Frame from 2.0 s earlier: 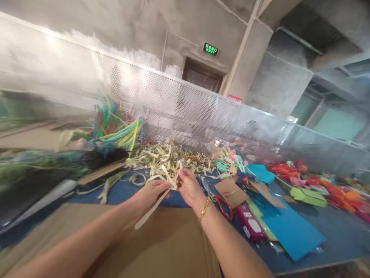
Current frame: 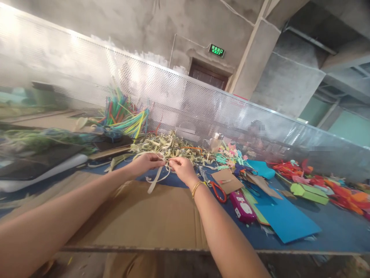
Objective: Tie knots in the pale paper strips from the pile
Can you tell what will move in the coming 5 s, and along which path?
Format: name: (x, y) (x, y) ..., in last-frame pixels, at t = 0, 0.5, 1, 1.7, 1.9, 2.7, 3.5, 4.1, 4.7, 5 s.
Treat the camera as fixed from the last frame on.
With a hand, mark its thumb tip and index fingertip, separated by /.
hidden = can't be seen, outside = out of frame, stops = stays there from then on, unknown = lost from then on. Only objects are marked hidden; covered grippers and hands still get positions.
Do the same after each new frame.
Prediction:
left hand: (166, 164)/(162, 167) (165, 165)/(163, 164) (166, 160)/(165, 159) (167, 163)/(166, 163) (168, 165)/(166, 164) (171, 164)/(167, 169) (171, 161)/(167, 168) (170, 167)/(166, 169) (167, 165)/(165, 167) (166, 162)/(166, 160)
right hand: (169, 163)/(167, 163) (163, 163)/(164, 162) (165, 162)/(169, 162) (167, 161)/(169, 164) (167, 161)/(170, 164) (169, 158)/(171, 162) (177, 152)/(175, 160) (168, 163)/(168, 165) (170, 163)/(170, 163) (169, 160)/(171, 163)

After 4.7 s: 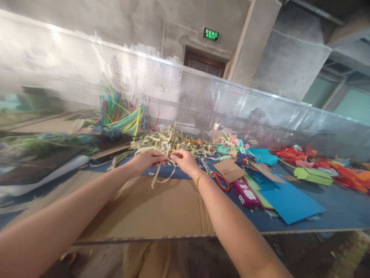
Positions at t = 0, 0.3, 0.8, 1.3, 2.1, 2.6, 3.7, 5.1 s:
left hand: (169, 159)/(166, 161) (167, 156)/(166, 154) (164, 154)/(164, 151) unknown
right hand: (171, 157)/(171, 157) (170, 154)/(172, 156) (163, 164)/(166, 169) (159, 171)/(161, 174) (166, 151)/(167, 156) (169, 151)/(169, 160) (171, 154)/(170, 156) (170, 154)/(171, 155)

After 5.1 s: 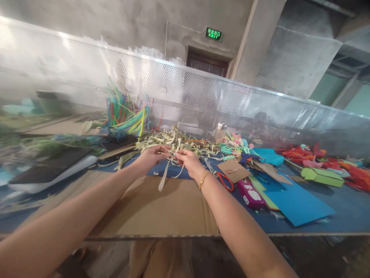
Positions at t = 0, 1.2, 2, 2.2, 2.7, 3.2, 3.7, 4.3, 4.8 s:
left hand: (172, 155)/(171, 151) (172, 162)/(169, 165) (171, 155)/(172, 153) (173, 158)/(174, 154) (174, 160)/(170, 161) (173, 160)/(169, 163) (173, 159)/(172, 157) stops

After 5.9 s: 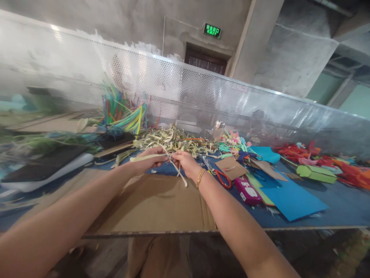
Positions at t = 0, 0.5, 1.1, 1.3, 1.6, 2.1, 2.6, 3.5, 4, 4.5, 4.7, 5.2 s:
left hand: (171, 158)/(168, 159) (171, 155)/(169, 153) (171, 154)/(168, 152) (172, 154)/(167, 156) (172, 156)/(168, 159) (174, 158)/(170, 159) (170, 152)/(167, 153) (169, 153)/(167, 151) (171, 155)/(169, 151) (170, 155)/(167, 153) (171, 153)/(168, 151) (171, 153)/(169, 154)

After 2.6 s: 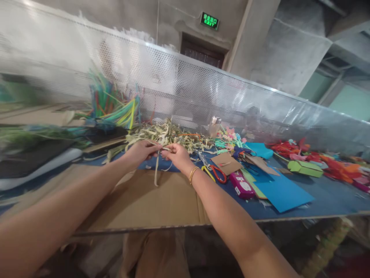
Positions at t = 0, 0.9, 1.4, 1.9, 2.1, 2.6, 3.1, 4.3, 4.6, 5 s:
pale paper strip: (160, 151) (164, 150) (164, 151) (161, 149) (162, 147) (162, 147) (161, 145) stops
right hand: (162, 151)/(165, 150) (168, 149)/(168, 152) stops

